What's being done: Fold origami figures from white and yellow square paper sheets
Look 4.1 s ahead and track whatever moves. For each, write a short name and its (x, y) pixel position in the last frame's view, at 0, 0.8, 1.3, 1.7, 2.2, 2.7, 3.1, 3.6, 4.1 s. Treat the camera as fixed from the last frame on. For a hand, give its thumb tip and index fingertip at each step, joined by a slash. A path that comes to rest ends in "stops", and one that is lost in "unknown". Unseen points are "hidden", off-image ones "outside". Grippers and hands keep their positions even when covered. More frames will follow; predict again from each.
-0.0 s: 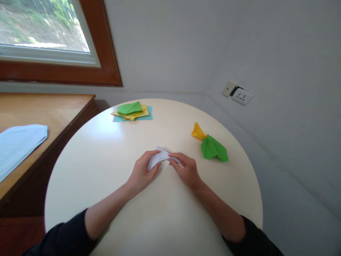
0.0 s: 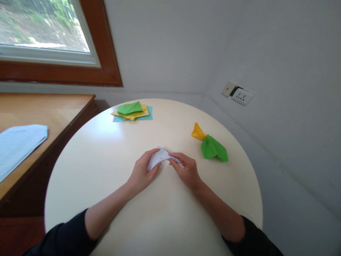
white folded origami paper: (161, 156) (161, 155) (162, 152) (161, 150) (157, 147) (156, 149) (156, 152) (164, 160) (157, 197)
left hand: (158, 164)/(159, 150) (156, 162)/(158, 147) (158, 160)/(154, 149) (159, 160)/(155, 152) (153, 156)/(158, 154) (156, 159)/(158, 153) (155, 165)/(155, 168) (154, 171)/(160, 168) (147, 203)/(164, 187)
right hand: (170, 160)/(167, 156) (169, 162)/(162, 160) (169, 161)/(165, 158) (168, 163)/(161, 156) (161, 167)/(152, 156) (163, 167)/(155, 157) (160, 170)/(157, 156) (169, 168)/(164, 157) (163, 203)/(157, 196)

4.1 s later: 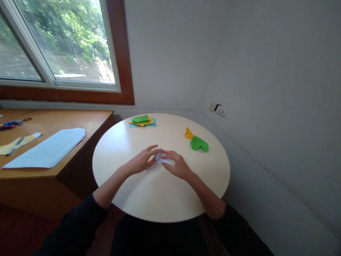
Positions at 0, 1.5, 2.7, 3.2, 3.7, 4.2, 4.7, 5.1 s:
white folded origami paper: (160, 158) (162, 153) (166, 153) (167, 153) (165, 155) (166, 155) (165, 155) (162, 152)
left hand: (155, 160)/(164, 152) (159, 148)/(160, 147) (163, 155)/(164, 156) (163, 153)/(163, 155) (163, 152)/(162, 155) (163, 152)/(163, 153) (163, 152)/(163, 152) (158, 151)/(157, 152)
right hand: (164, 163)/(161, 158) (170, 149)/(171, 142) (169, 154)/(167, 154) (169, 152)/(168, 153) (171, 152)/(171, 153) (175, 152)/(171, 149) (170, 154)/(165, 154) (169, 156)/(164, 154)

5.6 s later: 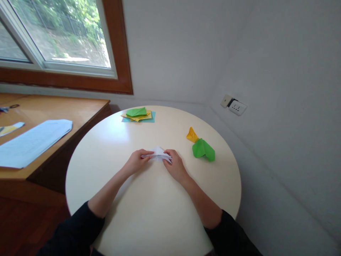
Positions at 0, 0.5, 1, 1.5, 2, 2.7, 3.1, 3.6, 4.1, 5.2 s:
white folded origami paper: (158, 154) (159, 157) (158, 159) (158, 162) (158, 163) (158, 162) (157, 163) (158, 165) (156, 171) (155, 180)
left hand: (151, 156)/(154, 154) (152, 155)/(155, 158) (150, 153)/(150, 155) (153, 158)/(153, 157) (154, 157)/(154, 158) (154, 156)/(150, 158) (153, 156)/(150, 147) (152, 155)/(152, 153) (156, 159)/(154, 154) (155, 159)/(159, 157)
right hand: (165, 160)/(163, 153) (166, 156)/(165, 153) (165, 160)/(162, 157) (165, 162)/(163, 161) (164, 161)/(162, 161) (164, 162)/(161, 159) (161, 165)/(158, 162) (163, 162)/(159, 158) (160, 166)/(156, 160) (156, 168)/(158, 168)

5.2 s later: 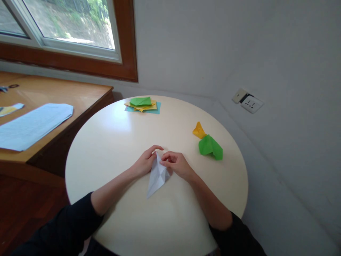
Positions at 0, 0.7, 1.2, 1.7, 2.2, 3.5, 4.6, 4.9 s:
white folded origami paper: (158, 174) (157, 165) (148, 154) (150, 152) (153, 153) (178, 143) (175, 162) (169, 146)
left hand: (159, 153)/(163, 151) (157, 147)/(157, 145) (149, 145)/(150, 142) (141, 141)/(142, 138) (147, 147)/(147, 142) (149, 143)/(151, 142) (160, 157)/(160, 156) (155, 145)/(154, 145)
right hand: (160, 162)/(162, 162) (166, 153)/(167, 152) (167, 153)/(167, 153) (164, 157)/(166, 161) (162, 158)/(158, 149) (184, 143)/(182, 144) (173, 150)/(172, 155) (194, 139)/(192, 138)

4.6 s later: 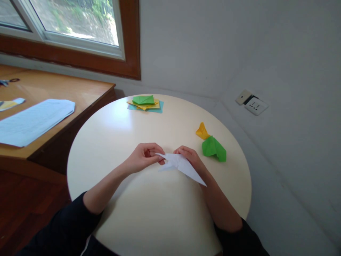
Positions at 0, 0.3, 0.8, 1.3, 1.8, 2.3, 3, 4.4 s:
white folded origami paper: (180, 163) (173, 146) (166, 141) (171, 143) (173, 145) (171, 146) (167, 142) (165, 142)
left hand: (164, 158)/(164, 156) (159, 145)/(158, 144) (155, 142)/(154, 140) (157, 144)/(156, 143) (163, 153)/(165, 148) (163, 153)/(162, 151) (158, 148)/(158, 147) (159, 149)/(156, 153)
right hand: (177, 151)/(176, 155) (199, 140)/(196, 139) (168, 166)/(166, 150) (167, 158)/(171, 141) (175, 154)/(169, 144) (175, 153)/(171, 148) (179, 150)/(176, 147) (176, 152)/(173, 150)

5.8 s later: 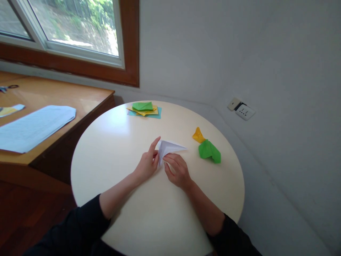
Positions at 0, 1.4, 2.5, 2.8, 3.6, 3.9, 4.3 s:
left hand: (159, 155)/(160, 137) (164, 155)/(163, 151) (157, 152)/(162, 149) (158, 152)/(161, 148) (161, 150)/(157, 144) (161, 149)/(163, 151) (161, 151)/(157, 162)
right hand: (167, 164)/(162, 160) (172, 158)/(174, 145) (173, 154)/(176, 143) (173, 153)/(176, 142) (173, 154)/(182, 140) (174, 154)/(181, 141) (172, 155)/(173, 148)

